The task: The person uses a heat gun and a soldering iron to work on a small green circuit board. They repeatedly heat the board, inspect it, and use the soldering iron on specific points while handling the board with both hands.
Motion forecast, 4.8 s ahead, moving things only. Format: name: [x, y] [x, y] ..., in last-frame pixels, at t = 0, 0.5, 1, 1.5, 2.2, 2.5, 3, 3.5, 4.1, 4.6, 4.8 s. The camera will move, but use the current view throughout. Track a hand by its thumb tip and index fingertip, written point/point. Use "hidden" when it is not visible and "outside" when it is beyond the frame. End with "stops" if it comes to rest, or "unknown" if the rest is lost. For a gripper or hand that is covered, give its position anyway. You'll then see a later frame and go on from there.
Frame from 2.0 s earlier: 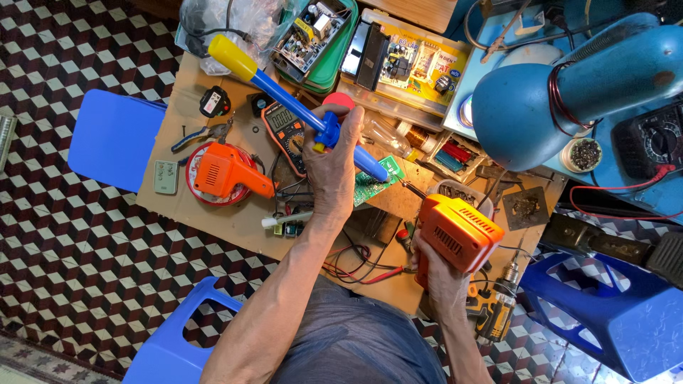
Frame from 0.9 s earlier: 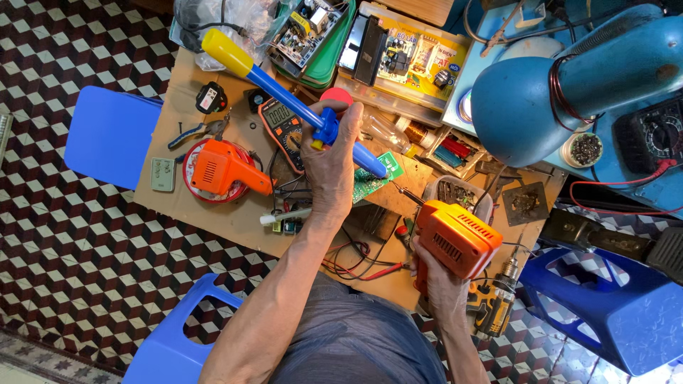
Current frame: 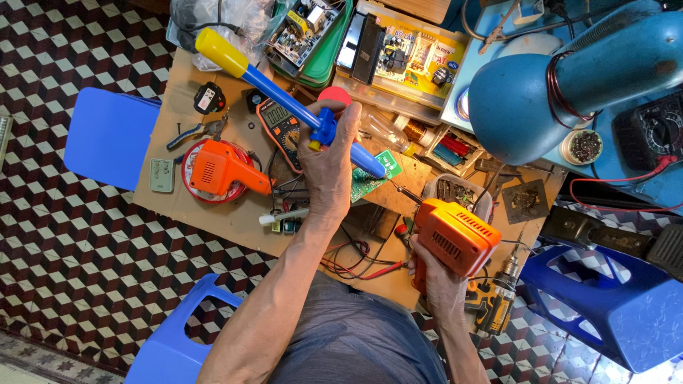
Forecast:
blue and yellow desoldering pump: [311, 118] [314, 117] [350, 94] [356, 94] [357, 84] [350, 96] [357, 114] [329, 121] [303, 102] stops
orange soldering gun: [452, 239] [453, 239] [452, 238] [451, 239] [451, 242] [493, 275] [496, 271] [471, 254] [446, 246] stops
left hand: [354, 115]/[343, 112] [356, 112]/[346, 110] [394, 95]/[381, 91] [401, 93]/[384, 91] [403, 95]/[380, 72] [397, 119]/[379, 80] [374, 149]/[341, 96] [363, 133]/[348, 130] [340, 99]/[343, 100] [351, 98]/[344, 102] [350, 98]/[343, 99]
right hand: [416, 244]/[416, 239] [415, 244]/[416, 239] [416, 244]/[415, 238] [415, 243]/[414, 239] [417, 244]/[415, 239] [451, 263]/[461, 250] [452, 262]/[459, 249] [433, 257]/[430, 250] [410, 248]/[412, 241] stops

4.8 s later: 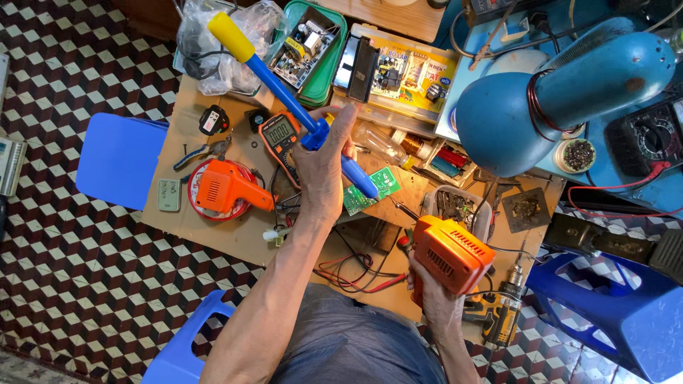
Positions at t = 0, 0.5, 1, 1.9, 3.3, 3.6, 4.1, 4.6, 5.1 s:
blue and yellow desoldering pump: [307, 122] [308, 123] [311, 122] [323, 122] [348, 133] [275, 126] [261, 177] [234, 254] [362, 305]
orange soldering gun: [448, 257] [449, 256] [449, 257] [449, 257] [449, 257] [484, 289] [491, 306] [469, 245] [469, 262]
left hand: [349, 116]/[343, 117] [349, 116]/[344, 117] [350, 115]/[346, 117] [360, 115]/[353, 118] [394, 134]/[377, 135] [318, 119]/[310, 121] [282, 164]/[285, 163] [239, 240]/[243, 235] [358, 301]/[382, 288]
right hand: [414, 259]/[415, 252] [414, 259]/[413, 256] [414, 260]/[413, 257] [414, 260]/[412, 258] [414, 261]/[413, 257] [445, 283]/[445, 273] [478, 319]/[514, 310] [461, 264]/[492, 257] [450, 310]/[448, 306]

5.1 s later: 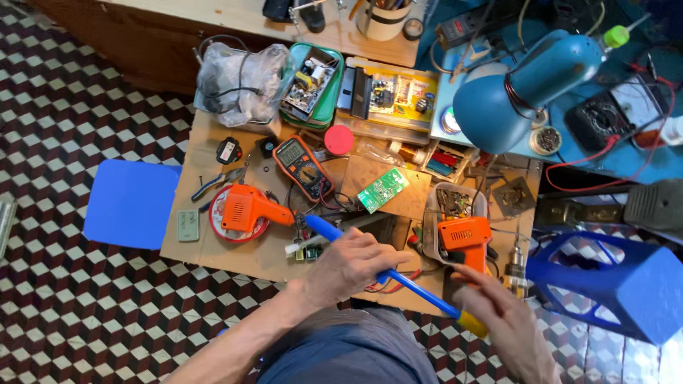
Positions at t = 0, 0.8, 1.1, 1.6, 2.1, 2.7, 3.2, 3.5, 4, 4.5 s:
blue and yellow desoldering pump: [393, 273] [418, 319] [394, 318] [414, 319] [416, 315] [438, 326] [437, 344] [423, 330] [422, 324] [427, 316]
left hand: [387, 273]/[407, 254] [402, 204]/[420, 210] [375, 217]/[388, 223] [394, 245]/[405, 251] [391, 243]/[402, 249] [439, 237]/[449, 249] [404, 252]/[404, 257] [394, 243]/[391, 229] [395, 244]/[387, 227] [394, 243]/[384, 217]
right hand: [463, 277]/[460, 277] [427, 383]/[436, 363] [415, 339]/[430, 321] [417, 320]/[424, 312] [419, 305]/[423, 298] [436, 324]/[438, 304] [439, 329]/[440, 313] [425, 317]/[425, 304] [421, 309]/[420, 297] [424, 300]/[423, 287]

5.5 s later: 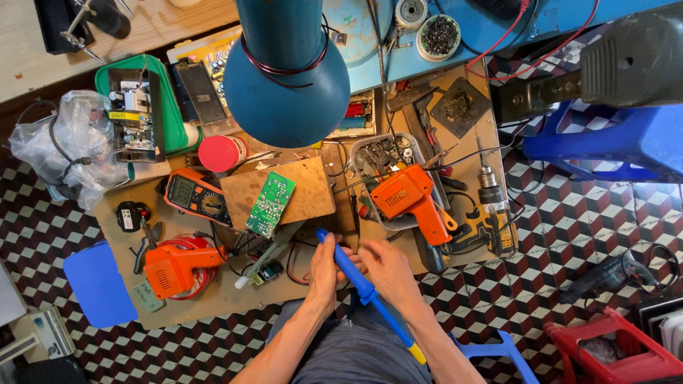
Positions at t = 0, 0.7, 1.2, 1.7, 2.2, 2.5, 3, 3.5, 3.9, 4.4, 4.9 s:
blue and yellow desoldering pump: [369, 293] [354, 315] [355, 320] [352, 319] [354, 320] [355, 320] [350, 303] [363, 275] [379, 265] [408, 256] [409, 257]
left hand: [328, 236]/[342, 238] [313, 254]/[328, 257] [312, 259]/[328, 262] [309, 256]/[326, 260] [306, 261]/[325, 263] [303, 261]/[323, 264] [284, 255]/[309, 251] [273, 254]/[298, 239] [290, 253]/[312, 236] [321, 229]/[347, 219] [326, 229]/[350, 220]
right hand: [363, 250]/[360, 242] [362, 204]/[364, 207] [363, 193]/[361, 196] [356, 196]/[359, 202] [368, 186]/[364, 178] [381, 182]/[373, 189] [381, 202]/[386, 203] [333, 167]/[330, 159] [348, 152]/[346, 142] [506, 13]/outside outside

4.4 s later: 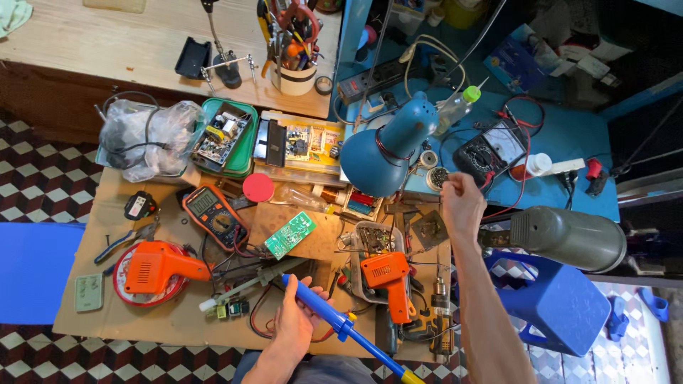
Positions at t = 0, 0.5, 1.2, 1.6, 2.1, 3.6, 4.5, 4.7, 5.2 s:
blue and yellow desoldering pump: [348, 329] [348, 332] [357, 319] [357, 322] [305, 278] stops
small green circuit board: [290, 235] [290, 235] [290, 235] [290, 235] [290, 235] [269, 208] [269, 215] [275, 215] [307, 216]
small L-shaped metal tool: hidden hidden hidden hidden [335, 238] [298, 222] [305, 218] [302, 218] [330, 208]
left hand: [290, 278]/[309, 280] [292, 280]/[310, 283] [303, 277]/[317, 284] [296, 290]/[305, 308] [252, 269]/[276, 259] [269, 211]/[276, 209] [259, 205]/[277, 210] [264, 206]/[282, 212] [294, 202]/[315, 209]
right hand: [448, 184]/[450, 178] [447, 171]/[448, 162] [342, 321]/[348, 290] [343, 307]/[351, 299] [338, 246]/[346, 236] [307, 232]/[305, 216] [315, 229]/[318, 226] [311, 229]/[314, 223] [336, 216]/[334, 210]

